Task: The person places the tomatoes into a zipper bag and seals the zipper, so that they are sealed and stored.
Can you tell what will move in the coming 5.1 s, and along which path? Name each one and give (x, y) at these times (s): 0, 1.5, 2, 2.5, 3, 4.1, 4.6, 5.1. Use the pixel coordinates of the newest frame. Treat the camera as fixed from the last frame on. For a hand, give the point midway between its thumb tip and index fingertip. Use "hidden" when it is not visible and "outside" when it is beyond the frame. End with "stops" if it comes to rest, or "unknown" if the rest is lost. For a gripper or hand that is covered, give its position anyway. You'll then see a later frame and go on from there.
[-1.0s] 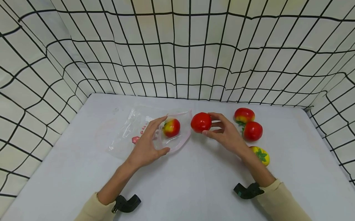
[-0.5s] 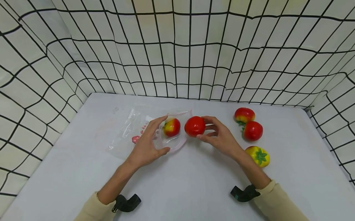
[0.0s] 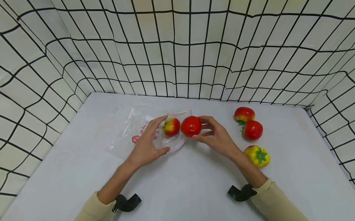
mostly red tomato: (191, 126) (187, 124) (184, 124) (181, 124) (178, 125) (173, 126) stops
right hand: (189, 128) (184, 125) (182, 126) (180, 127) (177, 128) (179, 128) (187, 124) (195, 121)

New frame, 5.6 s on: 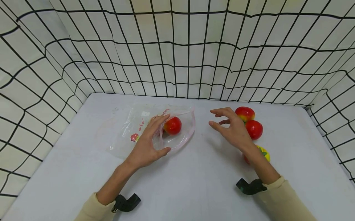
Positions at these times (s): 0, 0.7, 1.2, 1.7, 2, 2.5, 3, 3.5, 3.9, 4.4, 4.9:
right hand: (203, 118) (215, 115) (224, 112) (233, 112) (237, 112) (244, 114) (247, 116) (245, 123) stops

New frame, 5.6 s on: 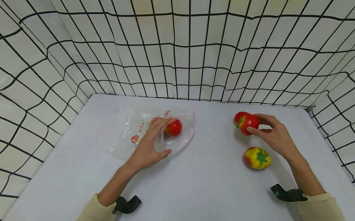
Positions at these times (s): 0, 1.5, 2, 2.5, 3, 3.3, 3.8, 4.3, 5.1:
red-yellow tomato with green stem: (248, 124) (231, 122) (225, 122) (219, 123) (212, 125) (208, 127) (202, 129) (196, 129) (191, 129)
right hand: (244, 122) (228, 121) (222, 122) (215, 122) (209, 125) (204, 127) (198, 128) (193, 130) (188, 129)

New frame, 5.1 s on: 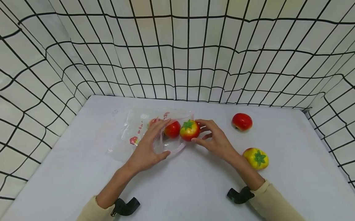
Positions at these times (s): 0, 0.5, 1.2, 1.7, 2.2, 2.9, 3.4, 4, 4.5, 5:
red-yellow tomato with green stem: (190, 130) (187, 129) (185, 128) (183, 128) (181, 129) (176, 128) stops
right hand: (187, 130) (185, 129) (183, 129) (182, 129) (181, 130) (177, 130) (175, 130) (178, 130) (186, 128) (199, 125)

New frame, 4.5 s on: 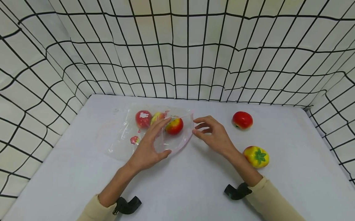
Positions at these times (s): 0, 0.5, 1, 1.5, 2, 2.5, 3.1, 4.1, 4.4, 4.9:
right hand: (187, 127) (199, 124) (210, 123) (218, 126) (228, 132) (233, 135) (238, 139) (245, 148) (244, 152) (245, 154)

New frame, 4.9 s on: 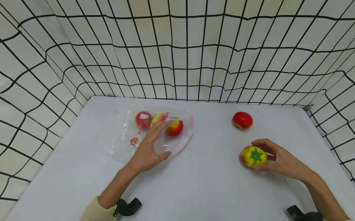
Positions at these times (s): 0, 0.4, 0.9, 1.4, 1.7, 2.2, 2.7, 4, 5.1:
yellow tomato with green stem: (254, 157) (251, 153) (246, 147) (241, 141) (235, 138) (225, 137) (216, 135) (199, 131) (186, 135)
right hand: (246, 155) (244, 152) (240, 146) (235, 140) (232, 139) (222, 138) (213, 136) (196, 130) (183, 135)

